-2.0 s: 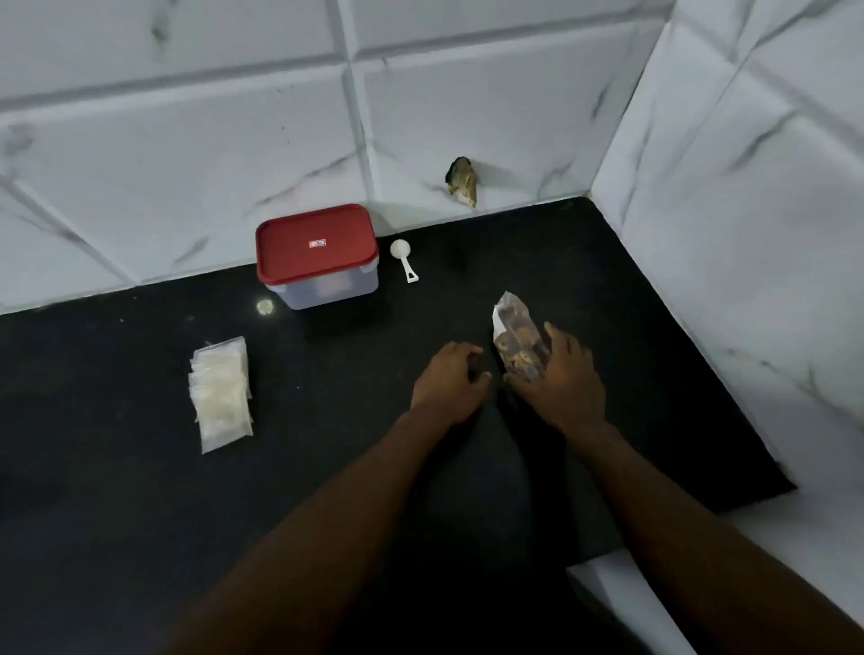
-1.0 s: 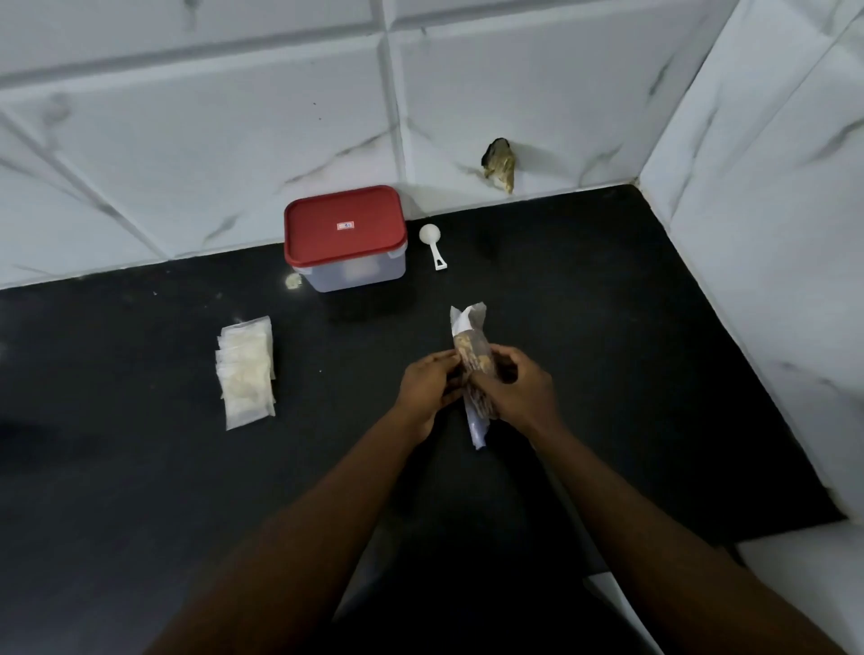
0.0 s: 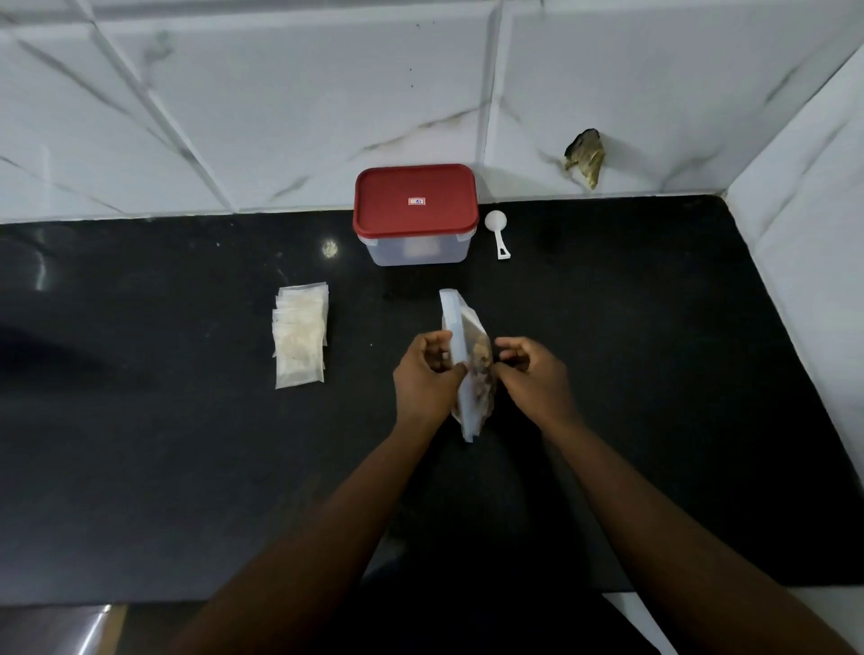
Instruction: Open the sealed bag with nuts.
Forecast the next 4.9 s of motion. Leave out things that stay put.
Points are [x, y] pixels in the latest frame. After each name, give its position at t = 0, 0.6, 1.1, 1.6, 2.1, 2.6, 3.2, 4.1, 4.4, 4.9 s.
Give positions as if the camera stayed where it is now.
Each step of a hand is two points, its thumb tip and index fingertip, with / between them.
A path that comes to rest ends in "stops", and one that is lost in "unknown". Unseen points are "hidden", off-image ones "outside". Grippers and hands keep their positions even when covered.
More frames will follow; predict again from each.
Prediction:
large zip bag of nuts with blue seal: [468, 365] [475, 359] [477, 359] [483, 352] [481, 351] [480, 352] [483, 353] [484, 359] stops
left hand: [465, 363]/[448, 336] [470, 351]/[468, 339] [479, 345]/[477, 337] [477, 333]/[475, 323] [489, 320]/[491, 316] [490, 322]/[488, 311] [479, 325]/[483, 320] [432, 315]/[440, 318] [430, 314]/[436, 319] [427, 328]/[442, 328]
right hand: [494, 362]/[493, 346] [498, 353]/[491, 332] [486, 340]/[482, 337] [490, 339]/[487, 322] [485, 341]/[490, 322] [497, 336]/[490, 328] [511, 318]/[504, 332] [538, 312]/[532, 320] [539, 307]/[531, 317] [531, 327]/[520, 331]

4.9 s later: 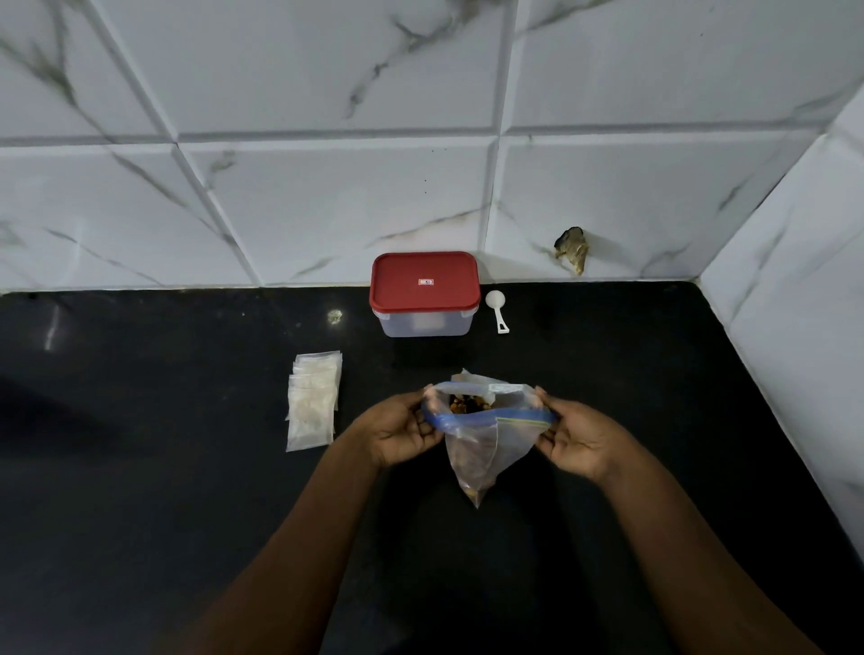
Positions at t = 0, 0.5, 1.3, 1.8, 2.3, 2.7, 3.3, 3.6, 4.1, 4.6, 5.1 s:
left hand: [434, 395]/[448, 396] [437, 388]/[449, 392] [450, 422]/[471, 411] [447, 441]/[462, 435] [460, 414]/[457, 395] [458, 389]/[470, 402] [454, 387]/[462, 401] [456, 407]/[446, 423] [453, 436]/[463, 434] [445, 442]/[463, 430] [433, 415]/[431, 403]
right hand: [530, 396]/[520, 400] [532, 384]/[517, 390] [538, 433]/[523, 417] [523, 455]/[513, 441] [521, 421]/[524, 399] [518, 390]/[512, 402] [519, 389]/[509, 409] [519, 420]/[532, 432] [522, 441]/[515, 436] [527, 449]/[508, 436] [542, 409]/[529, 414]

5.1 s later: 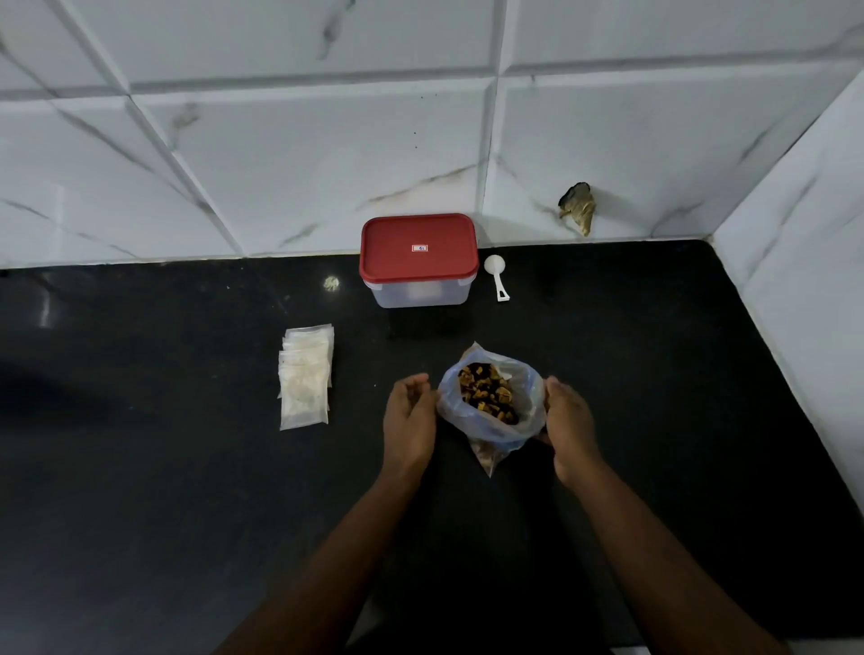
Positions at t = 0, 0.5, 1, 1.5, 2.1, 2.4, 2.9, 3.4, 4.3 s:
left hand: [430, 391]/[427, 378] [448, 366]/[461, 373] [449, 364]/[458, 372] [456, 417]/[455, 420] [445, 411]/[464, 402] [446, 416]/[459, 406] [458, 379]/[459, 367] [461, 361]/[478, 368] [463, 413]/[465, 414]
right hand: [544, 382]/[531, 387] [519, 371]/[513, 375] [521, 364]/[515, 384] [527, 406]/[528, 413] [540, 417]/[523, 409] [533, 413]/[521, 410] [510, 377]/[509, 364] [514, 355]/[504, 361] [526, 407]/[521, 408]

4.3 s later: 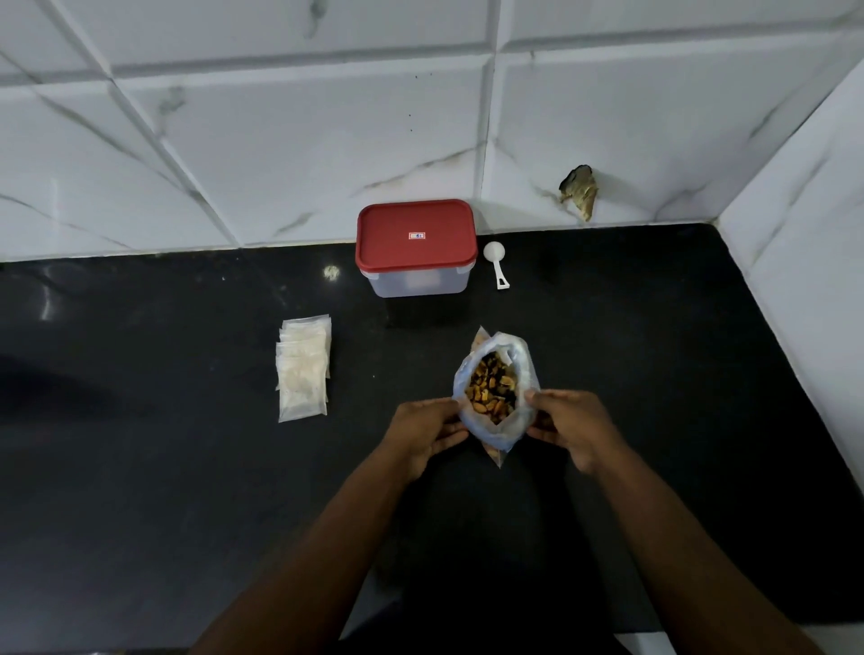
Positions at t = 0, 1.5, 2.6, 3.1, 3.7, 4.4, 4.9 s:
large zip bag of nuts with blue seal: [495, 393] [504, 391] [501, 394] [502, 394] [521, 392] [637, 364] [639, 364]
left hand: [462, 404]/[465, 404] [465, 422]/[465, 412] [483, 348]/[488, 357] [446, 366]/[456, 363] [459, 382]/[487, 374] [575, 356]/[597, 343] [582, 356]/[587, 345]
right hand: [526, 397]/[522, 398] [524, 417]/[526, 417] [522, 348]/[516, 363] [562, 354]/[536, 354] [590, 364]/[543, 359] [735, 335]/[658, 334] [711, 325]/[662, 328]

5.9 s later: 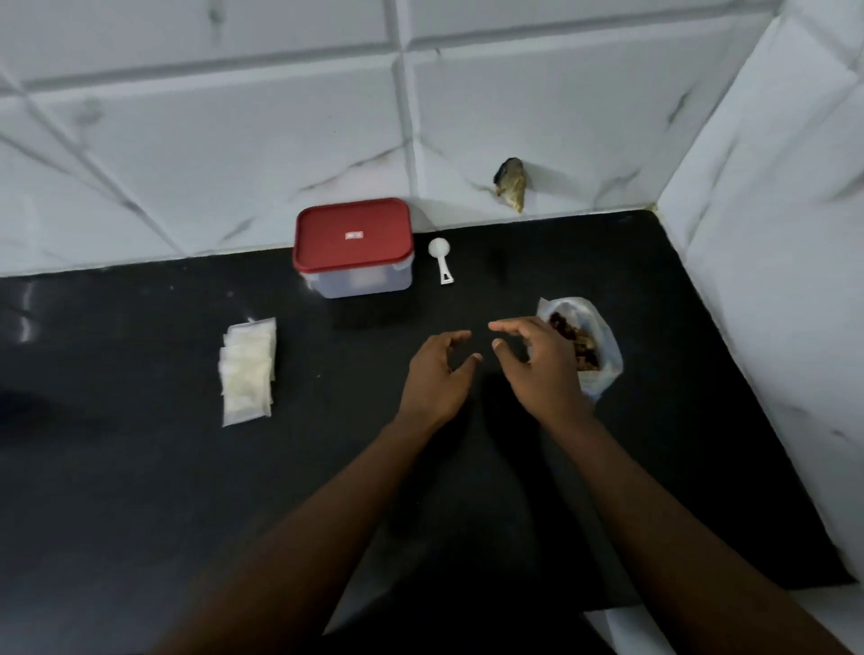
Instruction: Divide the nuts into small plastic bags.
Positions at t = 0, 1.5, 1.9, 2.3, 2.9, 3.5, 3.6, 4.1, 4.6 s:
small clear plastic bag: [246, 392] [246, 381] [290, 375] [309, 380] [369, 378] [446, 370] [456, 370] [442, 339] [439, 323]
left hand: [477, 355]/[467, 332] [271, 393]/[213, 370] [300, 401]/[262, 349] [331, 406]/[304, 347] [399, 396]/[386, 352] [475, 384]/[453, 349] [486, 386]/[467, 344] [469, 353]/[444, 319] [461, 335]/[438, 301]
right hand: [500, 342]/[496, 326] [283, 374]/[281, 359] [295, 351]/[288, 344] [312, 377]/[308, 357] [359, 369]/[375, 359] [455, 366]/[466, 349] [460, 363]/[471, 350] [460, 299]/[463, 291] [432, 280]/[451, 267]

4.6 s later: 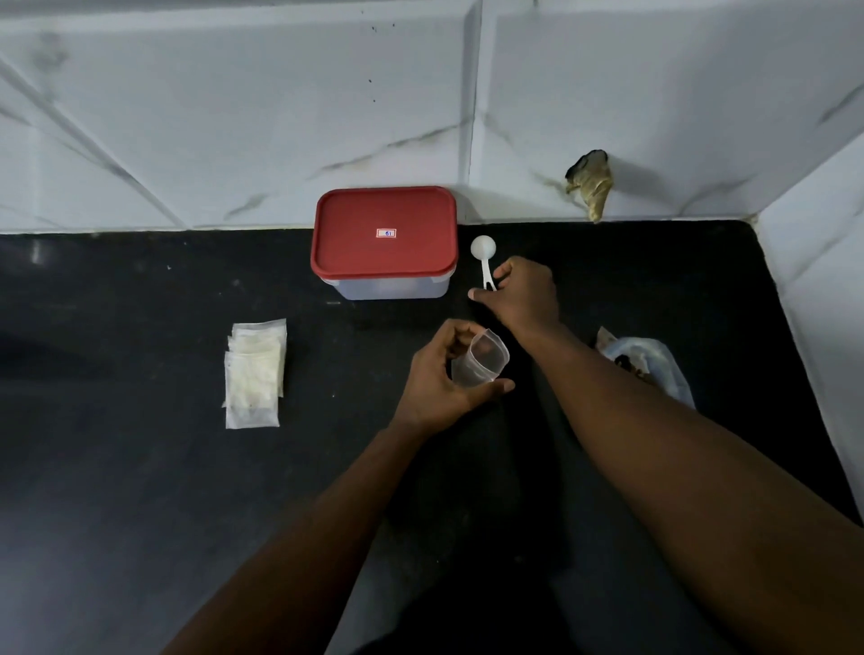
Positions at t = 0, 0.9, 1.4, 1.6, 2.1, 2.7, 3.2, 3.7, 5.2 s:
small clear plastic bag: [481, 359] [569, 397] [585, 432] [584, 436] [591, 439] [592, 439] [588, 436] [587, 421] [569, 418]
white measuring spoon: [485, 261] [673, 361] [667, 403] [663, 407] [644, 412] [636, 418] [646, 422] [665, 406] [641, 396]
left hand: [508, 380]/[482, 333] [601, 429]/[577, 368] [615, 463]/[592, 404] [616, 466]/[591, 408] [617, 468]/[592, 411] [617, 469]/[592, 412] [613, 466]/[588, 409] [617, 453]/[594, 389] [596, 451]/[579, 398]
right hand: [472, 292]/[496, 277] [695, 376]/[696, 372] [679, 421]/[678, 416] [684, 419]/[678, 411] [655, 420]/[647, 416] [661, 422]/[657, 430] [678, 434]/[668, 436] [704, 423]/[694, 431] [652, 416]/[646, 402]

